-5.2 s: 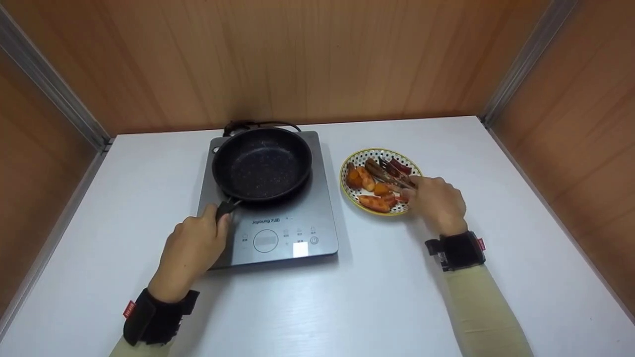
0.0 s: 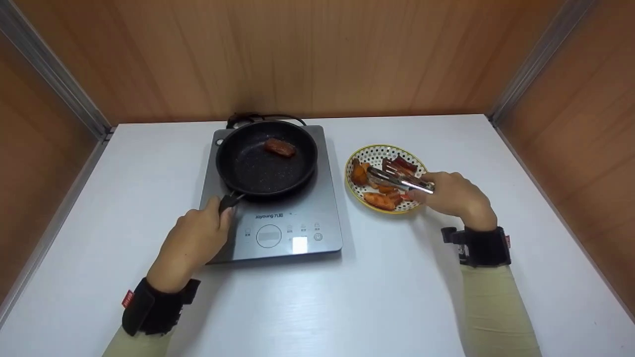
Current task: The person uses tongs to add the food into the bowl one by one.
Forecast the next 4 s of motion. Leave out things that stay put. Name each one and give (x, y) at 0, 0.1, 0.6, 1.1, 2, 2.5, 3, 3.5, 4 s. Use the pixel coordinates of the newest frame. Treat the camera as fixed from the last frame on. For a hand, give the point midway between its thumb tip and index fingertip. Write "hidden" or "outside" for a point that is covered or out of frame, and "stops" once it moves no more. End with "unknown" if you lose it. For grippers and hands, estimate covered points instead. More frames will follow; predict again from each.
metal tongs: (400, 178) (400, 179) (398, 176) (392, 172) (394, 172) (393, 171) (396, 167) (396, 163) (379, 159)
golden chicken wing: (371, 176) (371, 176) (371, 168) (373, 166) (374, 164) (373, 163) (375, 160) (373, 153) (351, 145)
right hand: (408, 186) (409, 188) (409, 184) (403, 182) (403, 181) (403, 180) (406, 178) (406, 175) (387, 169)

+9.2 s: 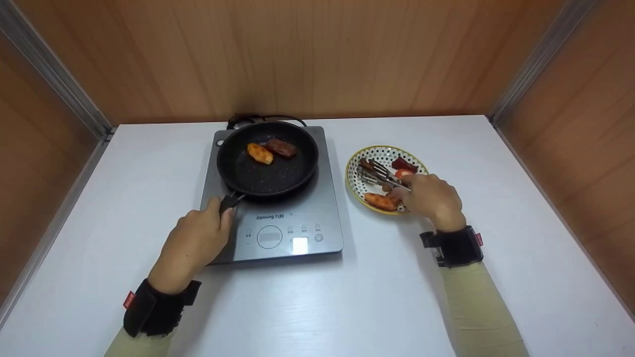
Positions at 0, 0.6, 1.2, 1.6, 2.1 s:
metal tongs: (386, 177) (386, 175) (387, 165) (365, 161) (315, 158)
small chicken drumstick: (368, 169) (368, 166) (364, 152) (337, 144) (287, 150)
right hand: (393, 185) (395, 183) (394, 175) (376, 173) (330, 170)

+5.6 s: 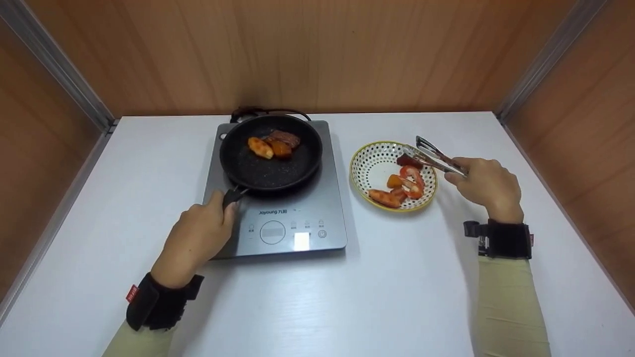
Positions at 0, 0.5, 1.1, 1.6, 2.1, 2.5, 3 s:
metal tongs: (437, 159) (432, 163) (425, 162) (426, 161) (421, 152) (404, 145) (362, 148)
dark red meat slice: (409, 161) (408, 160) (404, 156) (403, 153) (395, 140) (373, 130) (327, 134)
right hand: (443, 169) (440, 174) (435, 173) (433, 172) (429, 162) (415, 156) (374, 159)

